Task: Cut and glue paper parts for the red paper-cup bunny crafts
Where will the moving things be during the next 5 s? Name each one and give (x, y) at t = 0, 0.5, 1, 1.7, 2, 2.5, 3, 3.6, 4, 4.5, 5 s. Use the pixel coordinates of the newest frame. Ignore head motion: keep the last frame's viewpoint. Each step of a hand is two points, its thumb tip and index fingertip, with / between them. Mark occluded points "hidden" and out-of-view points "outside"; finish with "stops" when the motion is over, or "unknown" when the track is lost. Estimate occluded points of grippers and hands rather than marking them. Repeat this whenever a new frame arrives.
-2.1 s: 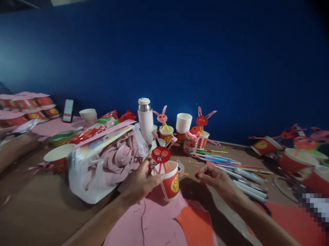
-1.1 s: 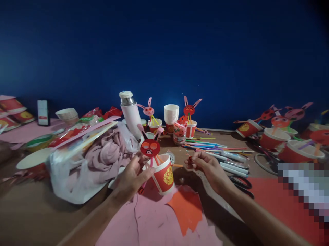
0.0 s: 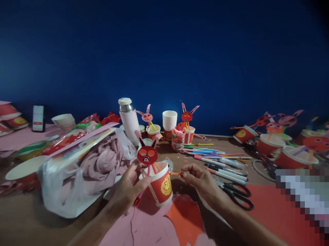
red paper-cup bunny with orange straws: (160, 184) (161, 184) (162, 185) (169, 183) (179, 178) (187, 162) (187, 161) (200, 158) stops
small red paper cutout: (182, 174) (180, 174) (179, 175) (183, 173) (190, 166) hidden hidden hidden hidden hidden hidden
left hand: (153, 173)/(152, 161) (154, 173)/(153, 162) (154, 173)/(152, 157) (159, 170)/(154, 161) (167, 166)/(161, 152) (181, 159)/(182, 144) (183, 161)/(182, 143) (194, 194)/(193, 189) (203, 168)/(203, 168) (202, 164)/(201, 164) unknown
right hand: (182, 173)/(182, 173) (179, 173)/(179, 174) (179, 173)/(181, 178) (184, 172)/(184, 181) (191, 166)/(190, 174) (198, 158)/(197, 162) (198, 159)/(196, 162) (200, 161)/(196, 161) (202, 160)/(197, 160) stops

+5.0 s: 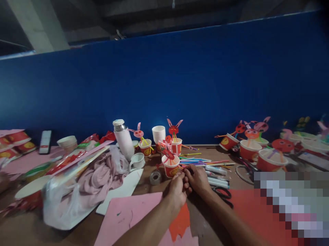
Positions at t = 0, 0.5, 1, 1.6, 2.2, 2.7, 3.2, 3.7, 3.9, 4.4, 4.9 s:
right hand: (184, 169)/(182, 170) (183, 169)/(181, 170) (183, 168)/(182, 170) (184, 169)/(182, 170) (186, 167)/(183, 168) (185, 171)/(184, 174) (186, 170)/(185, 176) (186, 170)/(184, 175) (185, 170)/(185, 176) (186, 168)/(186, 176) (189, 162)/(186, 163)

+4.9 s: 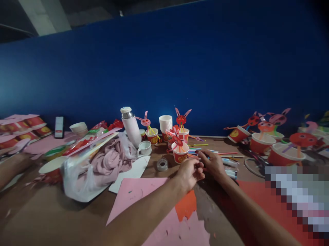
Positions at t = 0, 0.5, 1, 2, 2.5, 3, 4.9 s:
left hand: (200, 161)/(199, 159) (174, 173)/(175, 175) (162, 200)/(166, 203) (168, 212)/(175, 206) (167, 212)/(175, 207) (169, 211)/(173, 208) (173, 225)/(176, 223)
right hand: (199, 151)/(195, 153) (192, 152)/(189, 153) (178, 194)/(176, 199) (216, 163)/(213, 163) (215, 167)/(213, 170) (213, 170)/(212, 172) (179, 218)/(176, 209)

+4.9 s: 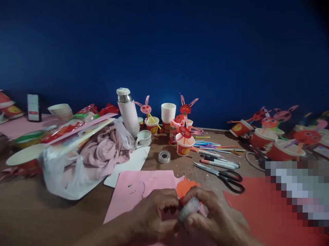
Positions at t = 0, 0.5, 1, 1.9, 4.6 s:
white glue stick: (191, 208) (172, 199) (194, 199) (179, 191) (187, 205)
clear glue stick cap: hidden (159, 199) (155, 180) hidden hidden
left hand: (186, 226)/(188, 222) (175, 211)/(173, 198) (162, 181)/(162, 182) (174, 189)/(173, 189) (179, 223)/(181, 202)

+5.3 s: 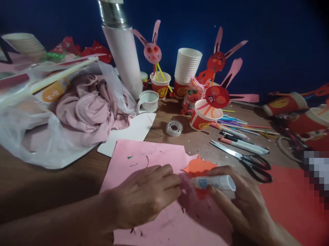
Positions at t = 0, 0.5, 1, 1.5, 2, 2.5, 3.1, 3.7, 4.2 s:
white glue stick: (213, 182) (225, 188) (239, 196) (215, 174) (209, 174) (208, 173) (207, 174) (207, 171) (257, 151)
left hand: (168, 192)/(175, 200) (158, 179)/(168, 187) (176, 193)/(192, 193) (180, 189)/(190, 190) (180, 191)/(189, 191) (180, 190)/(187, 192) (180, 191)/(188, 191) (178, 189)/(189, 190) (176, 184)/(194, 185)

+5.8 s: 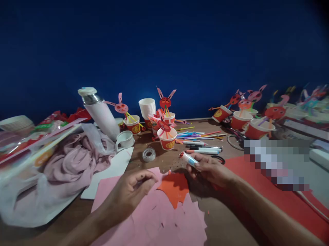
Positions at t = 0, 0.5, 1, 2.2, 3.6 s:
white glue stick: (189, 160) (209, 217) (187, 186) (179, 173) (182, 167)
small red paper cutout: (181, 155) (180, 170) (177, 188) (170, 169) hidden
right hand: (197, 162)/(187, 156) (219, 222)/(198, 222) (193, 186)/(183, 189) (183, 175)/(177, 175) (182, 164)/(175, 164)

